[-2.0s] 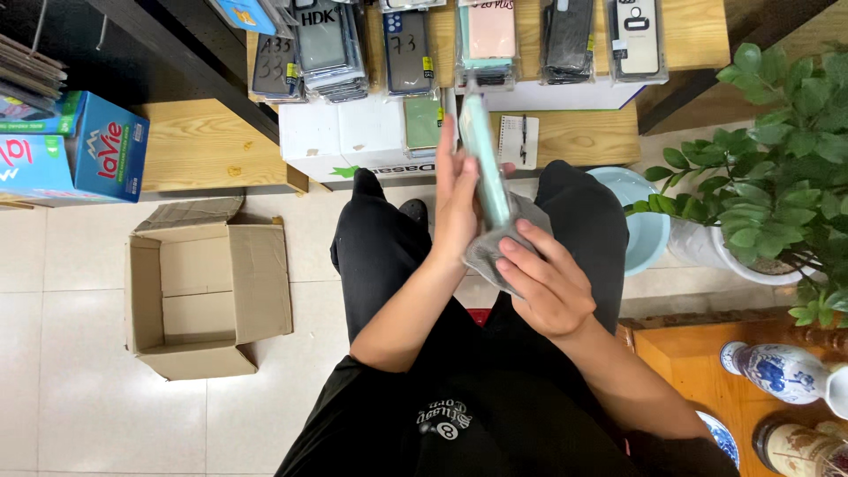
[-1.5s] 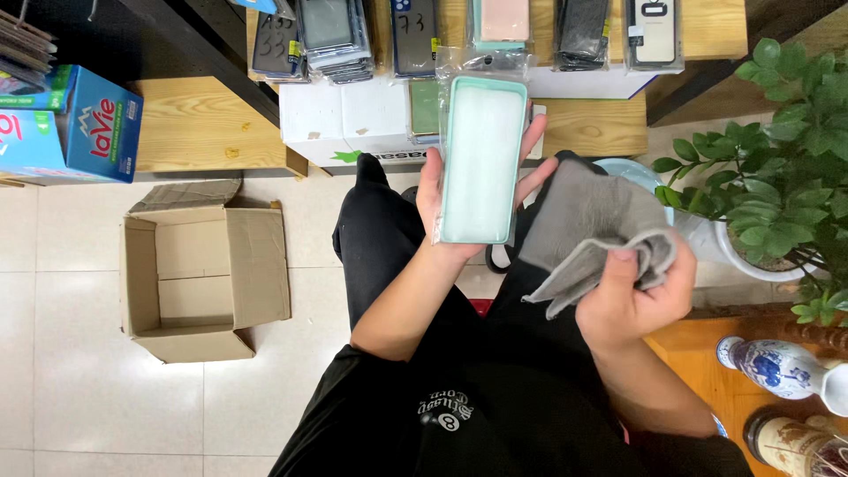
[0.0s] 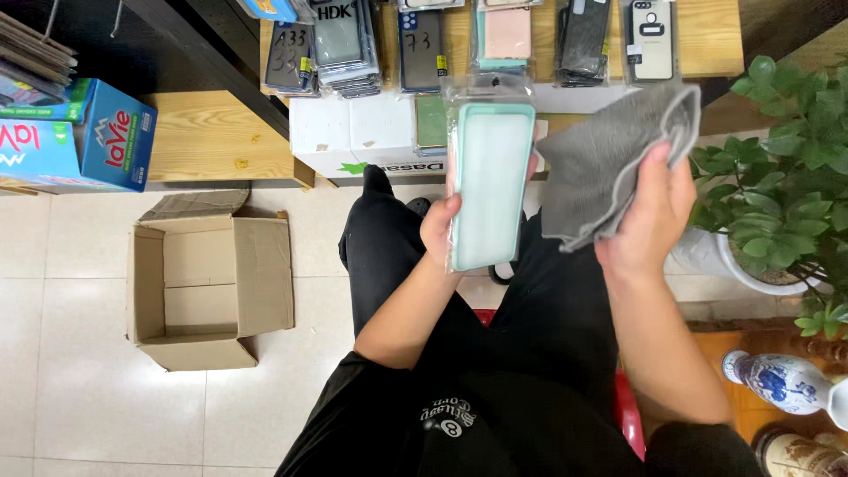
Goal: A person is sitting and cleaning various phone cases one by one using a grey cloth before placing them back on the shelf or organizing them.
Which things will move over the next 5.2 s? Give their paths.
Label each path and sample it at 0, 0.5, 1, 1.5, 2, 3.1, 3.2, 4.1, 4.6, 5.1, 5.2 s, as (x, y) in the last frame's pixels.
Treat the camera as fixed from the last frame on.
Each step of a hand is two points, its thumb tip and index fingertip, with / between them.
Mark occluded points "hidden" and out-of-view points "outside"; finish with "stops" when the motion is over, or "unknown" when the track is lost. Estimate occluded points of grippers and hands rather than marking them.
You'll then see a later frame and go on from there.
mint green phone case in plastic sleeve: (490, 183) (505, 182) (506, 248) (537, 222) hidden (511, 250) (517, 245) (458, 171) (473, 161) (374, 142) (345, 146)
grey cleaning cloth: (616, 162) (489, 242) (542, 182) (618, 174) (547, 184) (544, 183) (548, 178) (511, 249) (516, 247) (500, 237) (497, 238)
left hand: (458, 197)/(501, 123) (455, 183)/(510, 175) (501, 258)/(529, 206) (536, 220)/(520, 140) (517, 249)/(526, 211) (522, 231)/(537, 212) (528, 234)/(534, 166) (448, 163)/(419, 83) (434, 148)/(517, 131) (364, 152)/(334, 124) (335, 150)/(317, 139)
right hand: (654, 151)/(642, 126) (477, 273)/(462, 239) (497, 226)/(519, 159) (629, 163)/(615, 146) (520, 232)/(506, 184) (526, 223)/(518, 177) (538, 202)/(533, 160) (512, 245)/(508, 212) (517, 215)/(518, 211) (498, 216)/(500, 212) (496, 218)/(499, 214)

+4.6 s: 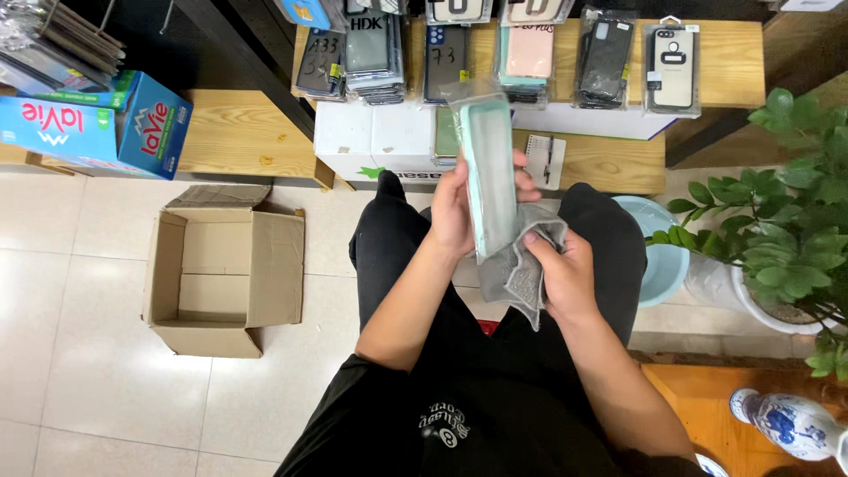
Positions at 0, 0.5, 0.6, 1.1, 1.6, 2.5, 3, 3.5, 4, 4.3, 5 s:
mint green phone case in plastic sleeve: (486, 175) (393, 151) (366, 153) (404, 140) (407, 131) stops
grey cleaning cloth: (523, 262) (509, 251) (507, 252) (504, 257) (529, 239) (493, 179) (484, 183) (472, 175) (469, 196) (469, 196) (479, 197)
left hand: (449, 160)/(531, 150) (383, 160)/(357, 132) (357, 156)/(340, 145) (397, 133)/(385, 128) (422, 155)/(419, 143) (457, 160)/(436, 162) (449, 159)/(436, 152) (450, 153)/(433, 128) (447, 172)/(448, 143) (462, 187)/(446, 145) (463, 184)/(445, 152)
right hand: (526, 231)/(528, 227) (509, 231)/(512, 227) (507, 233)/(510, 229) (503, 240)/(505, 238) (556, 223)/(546, 216) (514, 166)/(518, 154) (511, 160)/(512, 149) (547, 154)/(497, 179) (489, 191)/(489, 177) (508, 178)/(507, 183) (499, 167)/(493, 172)

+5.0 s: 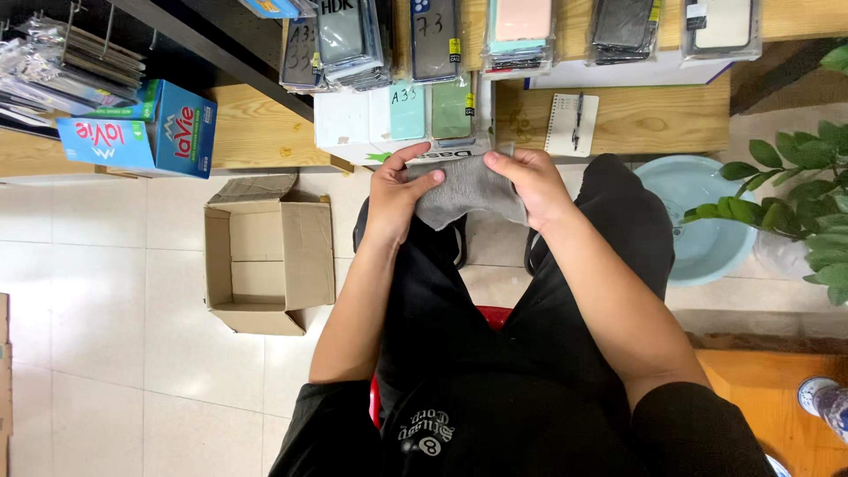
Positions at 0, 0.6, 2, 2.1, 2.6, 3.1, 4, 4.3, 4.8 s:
grey cleaning cloth: (466, 189) (471, 181) (466, 168) (458, 160) (444, 154) (321, 236) (505, 208) (526, 186) (522, 197)
left hand: (446, 177)/(427, 142) (441, 186)/(422, 143) (433, 167)/(428, 145) (429, 170)/(412, 143) (398, 157)/(344, 115) (213, 198)/(35, 177) (365, 200)/(338, 167) (303, 110)/(303, 116) (300, 88)/(299, 101)
right hand: (484, 156)/(481, 161) (508, 138)/(509, 141) (497, 164)/(494, 154) (495, 166)/(497, 156) (502, 132)/(497, 128) unknown

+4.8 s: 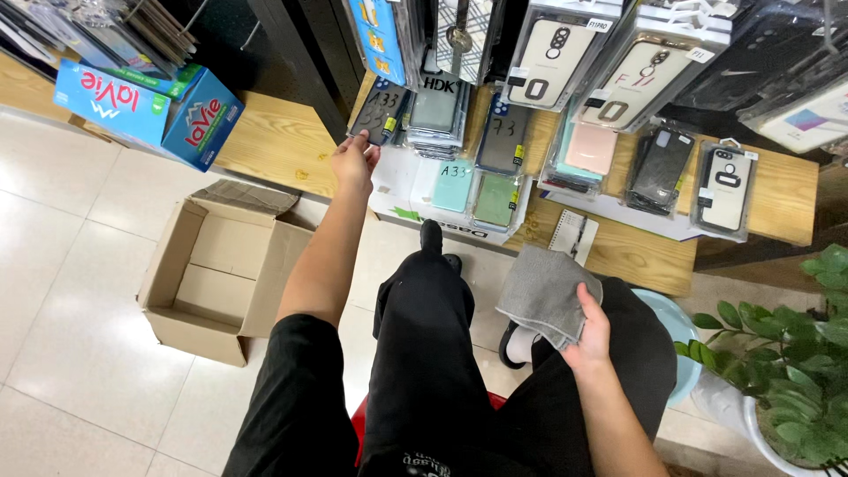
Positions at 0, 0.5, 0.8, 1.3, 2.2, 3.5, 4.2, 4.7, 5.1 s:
grey cleaning cloth: (547, 294) (545, 295) (545, 297) (544, 297) (571, 382) (662, 427) (510, 439) (548, 450) (640, 443)
translucent navy-edged phone case marked A33 in plastic sleeve: (380, 111) (384, 107) (387, 105) (363, 197) (530, 347) (546, 376) (518, 368) (486, 352) (495, 356)
left hand: (365, 131)/(355, 140) (371, 132)/(351, 137) (377, 124)/(368, 129) (371, 233)/(356, 201) (515, 378)/(542, 335) (510, 361)/(541, 328) (453, 342)/(518, 347) (470, 377)/(473, 280) (475, 346)/(486, 308)
right hand: (579, 282)/(568, 277) (573, 286)/(563, 283) (573, 287)/(564, 283) (571, 288)/(565, 280) (536, 400)/(542, 370) (671, 436)/(692, 407) (475, 453)/(443, 431) (554, 453)/(542, 427) (697, 443)/(673, 415)

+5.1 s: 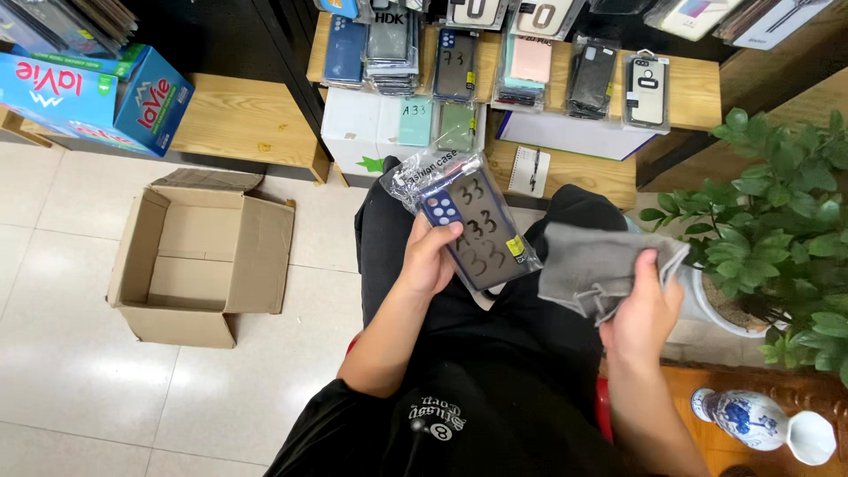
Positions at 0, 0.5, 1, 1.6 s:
grey cleaning cloth: (604, 269) (566, 258) (526, 255) (573, 238)
translucent navy-edged phone case marked A33 in plastic sleeve: (474, 225) (503, 249) (504, 256) (505, 265)
left hand: (455, 224)/(460, 190) (506, 264)/(495, 191) (510, 283)/(519, 222) (506, 272)/(503, 193)
right hand: (647, 249)/(627, 240) (605, 267)/(637, 262) (502, 290)/(482, 258) (583, 247)/(583, 220)

